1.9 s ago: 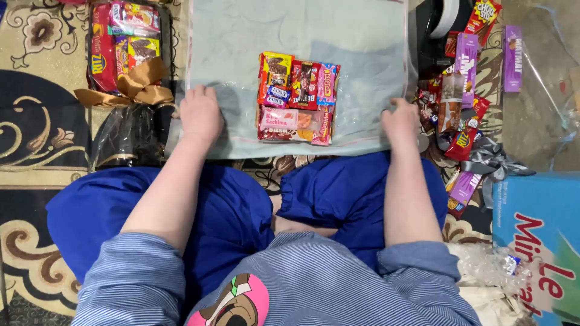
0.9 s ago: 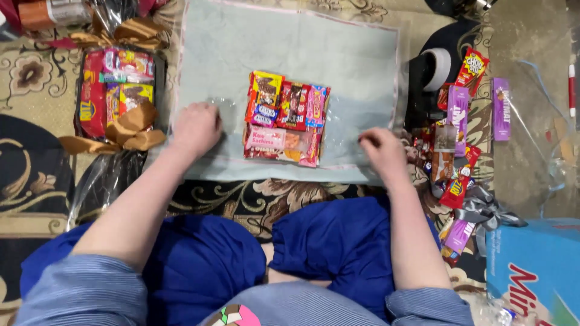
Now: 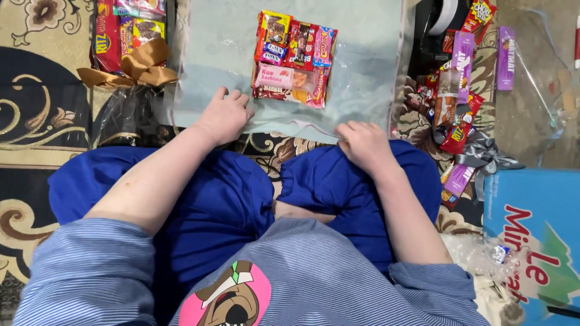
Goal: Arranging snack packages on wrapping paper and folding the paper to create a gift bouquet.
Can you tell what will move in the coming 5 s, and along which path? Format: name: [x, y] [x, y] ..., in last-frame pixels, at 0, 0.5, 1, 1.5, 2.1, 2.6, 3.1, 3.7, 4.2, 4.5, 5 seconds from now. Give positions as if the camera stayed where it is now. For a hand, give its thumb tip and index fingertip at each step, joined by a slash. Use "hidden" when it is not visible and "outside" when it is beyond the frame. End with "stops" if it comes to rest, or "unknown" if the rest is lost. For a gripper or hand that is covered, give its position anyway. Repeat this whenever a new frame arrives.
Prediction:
left hand: [243, 125]/[245, 112] [221, 140]/[226, 141] [182, 114]/[181, 116] [174, 115]/[178, 116] [168, 110]/[172, 112] [268, 129]/[274, 107] [270, 135]/[270, 115] [266, 125]/[263, 123] [273, 127]/[272, 124] [272, 129]/[271, 125] [277, 140]/[279, 118]
right hand: [341, 141]/[342, 134] [364, 149]/[365, 152] [398, 137]/[403, 134] [402, 131]/[402, 127] [396, 126]/[396, 122] [393, 120]/[399, 118] [318, 142]/[310, 123] [317, 127]/[322, 128] [314, 130]/[318, 129] [314, 133]/[319, 131] [297, 129]/[299, 127]

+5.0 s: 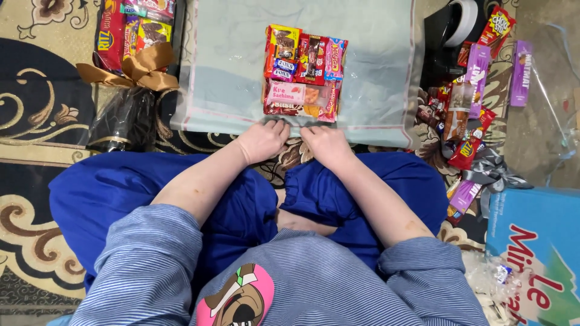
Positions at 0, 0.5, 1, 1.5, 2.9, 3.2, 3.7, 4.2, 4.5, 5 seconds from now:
left hand: [282, 145]/[286, 123] [287, 135]/[279, 131] [286, 134]/[282, 131] [268, 139]/[261, 135] [277, 131]/[285, 122] [277, 132]/[287, 122] [275, 130]/[287, 121] [279, 128]/[282, 120] [277, 129]/[279, 122] [271, 125]/[273, 116]
right hand: [304, 135]/[306, 133] [298, 131]/[293, 128] [304, 138]/[307, 127] [340, 143]/[337, 140] [303, 131]/[303, 130] [297, 130]/[298, 130] [290, 132]/[297, 132] [304, 138]/[306, 123] [336, 136]/[333, 134] [342, 135]/[343, 122]

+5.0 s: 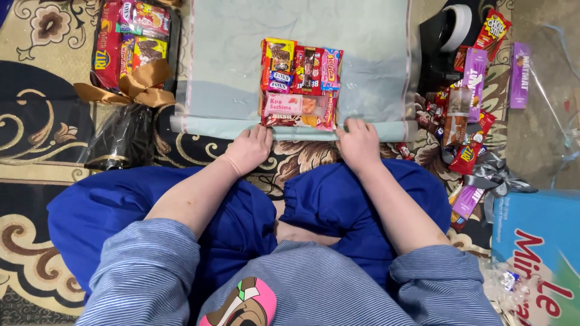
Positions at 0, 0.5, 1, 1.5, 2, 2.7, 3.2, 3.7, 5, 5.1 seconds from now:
pale blue-green wrapping paper: [299, 65] [297, 65] [296, 65] [294, 63] [295, 62] [295, 61] [296, 58] [298, 62] [293, 56] [293, 55]
left hand: [267, 136]/[268, 127] [267, 134]/[269, 128] [264, 129]/[267, 125] [265, 130]/[268, 126] [264, 129]/[267, 123] [262, 116]/[261, 117] [271, 113]/[270, 117] [271, 114]/[270, 116] [286, 114]/[283, 103] [286, 113]/[282, 103]
right hand: [339, 141]/[338, 129] [303, 140]/[308, 127] [294, 133]/[299, 126] [290, 132]/[297, 132] [294, 125]/[293, 124] [325, 130]/[329, 129] [326, 124]/[324, 118] [295, 122]/[297, 119] [291, 111]/[294, 107] [290, 109]/[296, 103]

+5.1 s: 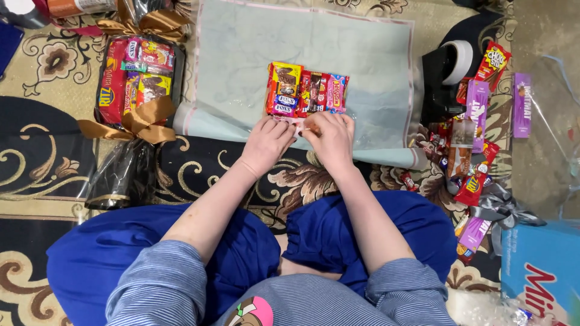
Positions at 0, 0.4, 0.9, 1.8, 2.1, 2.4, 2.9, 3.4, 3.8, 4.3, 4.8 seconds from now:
pale blue-green wrapping paper: [304, 81] [306, 85] [307, 85] [304, 85] [304, 83] [304, 81] [304, 82] [318, 72] [321, 89] [326, 89] [312, 104]
bundle of colorful snack packets: [306, 101] [308, 103] [308, 102] [307, 103] [306, 101] [307, 99] [306, 101] [296, 79] [298, 75] [306, 75] [305, 84]
left hand: [296, 135]/[293, 126] [297, 133]/[296, 124] [298, 134]/[298, 124] [295, 134]/[299, 125] [297, 135]/[299, 123] [294, 130]/[297, 119] [307, 159]/[306, 154] [273, 101]/[258, 84] [277, 94]/[258, 63] [276, 73]/[282, 46] [315, 185]/[312, 141]
right hand: [300, 131]/[306, 126] [308, 124]/[308, 121] [306, 125]/[304, 122] [318, 118]/[311, 118] [310, 123]/[305, 119] [309, 128]/[301, 117] [360, 102]/[351, 80] [337, 95]/[336, 97] [380, 103]/[397, 101] [351, 135]/[354, 138] [339, 148]/[335, 143]

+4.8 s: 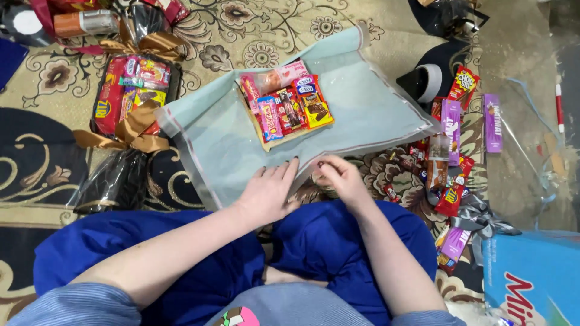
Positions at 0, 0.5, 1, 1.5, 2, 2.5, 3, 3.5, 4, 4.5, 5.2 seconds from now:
pale blue-green wrapping paper: [295, 122] [287, 140] [280, 137] [281, 127] [281, 133] [282, 135] [284, 135] stops
bundle of colorful snack packets: [285, 104] [285, 121] [286, 128] [291, 132] stops
left hand: [297, 202]/[295, 159] [253, 208]/[263, 197] [185, 194]/[193, 190] [161, 164]/[167, 160] [172, 186]/[172, 181] [257, 208]/[269, 182] [255, 212]/[266, 184] [256, 208]/[268, 183] [257, 202]/[267, 173] [250, 187]/[245, 179] [249, 188]/[243, 174]
right hand: [321, 166]/[317, 160] [392, 180]/[384, 175] [394, 192]/[388, 186] [421, 179]/[416, 174] [393, 173]/[390, 171] [392, 171]/[391, 170] [402, 182]/[400, 177] [402, 174]/[411, 169] [334, 196]/[339, 186] [349, 186]/[351, 187] [346, 188]/[344, 179]

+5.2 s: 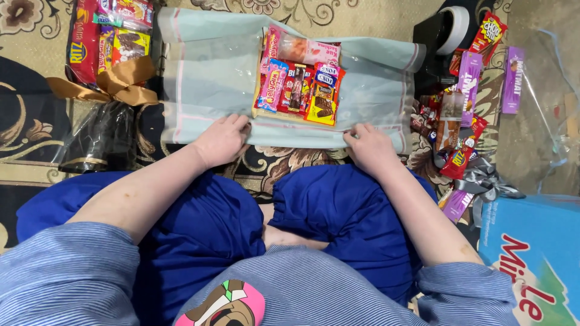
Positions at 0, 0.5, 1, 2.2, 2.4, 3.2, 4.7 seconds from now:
pale blue-green wrapping paper: [290, 87] [291, 82] [291, 82] [292, 77] [293, 77] [292, 76] [288, 69]
bundle of colorful snack packets: [300, 75] [300, 75] [300, 75] [302, 75] [304, 75] [299, 75] [292, 63]
left hand: [249, 145]/[243, 130] [243, 124]/[241, 124] [245, 135]/[244, 126] [255, 113]/[255, 112] [257, 109]/[261, 101] [270, 115]/[272, 98] [291, 108]/[283, 110]
right hand: [350, 148]/[348, 137] [356, 136]/[359, 133] [349, 140]/[354, 137] [342, 123]/[348, 118] [321, 126]/[326, 115] [326, 114]/[319, 111] [324, 104]/[323, 106]

